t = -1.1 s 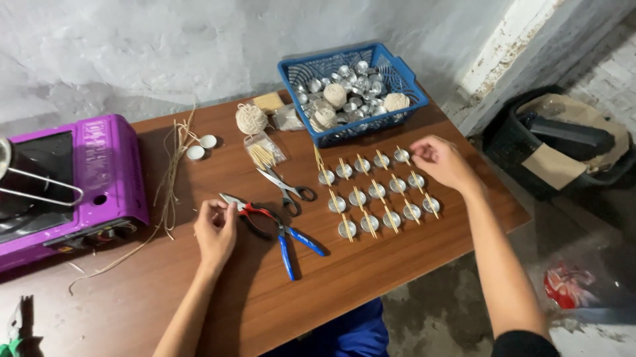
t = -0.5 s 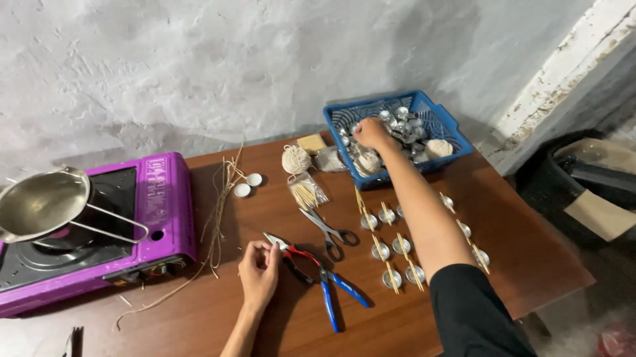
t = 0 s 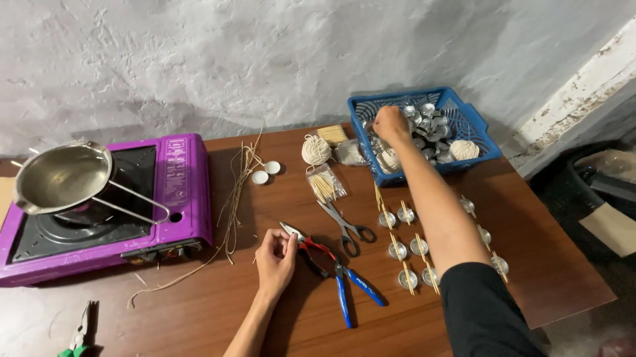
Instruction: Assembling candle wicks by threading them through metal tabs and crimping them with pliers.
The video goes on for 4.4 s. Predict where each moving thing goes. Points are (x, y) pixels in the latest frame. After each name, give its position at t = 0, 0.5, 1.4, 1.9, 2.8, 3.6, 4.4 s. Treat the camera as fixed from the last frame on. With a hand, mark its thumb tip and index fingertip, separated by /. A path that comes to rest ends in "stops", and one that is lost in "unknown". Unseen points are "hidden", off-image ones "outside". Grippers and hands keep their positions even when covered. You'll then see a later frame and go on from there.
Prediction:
aluminium tealight cup: hidden hidden (391, 117) (327, 237) (296, 283) stops
short piece of wick string: hidden (254, 259) (254, 260) (272, 272) stops
left hand: (293, 235)/(288, 241) (293, 236)/(287, 238) (294, 237)/(288, 240) (333, 280)/(314, 244) (303, 300)/(291, 281) (308, 309)/(290, 289) (280, 281)/(280, 275)
right hand: (380, 126)/(380, 135) (386, 124)/(383, 120) (388, 121)/(383, 113) (333, 234)/(323, 233) (387, 260)/(384, 253) (344, 252)/(340, 246) (326, 266)/(326, 255)

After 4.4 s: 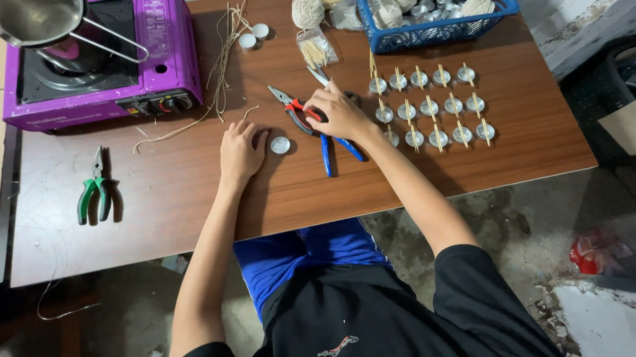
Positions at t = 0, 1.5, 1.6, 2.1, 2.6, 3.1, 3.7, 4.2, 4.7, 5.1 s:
black-handled scissors: (326, 82) (326, 82) (326, 82) (329, 89) (331, 87) (294, 109) (285, 116) stops
short piece of wick string: (249, 110) (260, 97) (260, 90) (255, 87) (254, 90) (255, 88) (254, 98) stops
left hand: (264, 134)/(264, 129) (260, 107)/(249, 101) (267, 95)/(266, 92) (263, 90)/(266, 87) (266, 92)/(268, 91) (269, 93)/(250, 90) (272, 105)/(247, 95) (270, 109)/(250, 97) stops
right hand: (307, 121)/(307, 111) (315, 102)/(315, 96) (326, 96)/(329, 87) (334, 111)/(339, 96) (338, 108)/(340, 94) (303, 138)/(295, 122) (286, 142)/(286, 134) (292, 147)/(291, 139) (292, 147)/(295, 141) (294, 147)/(297, 143)

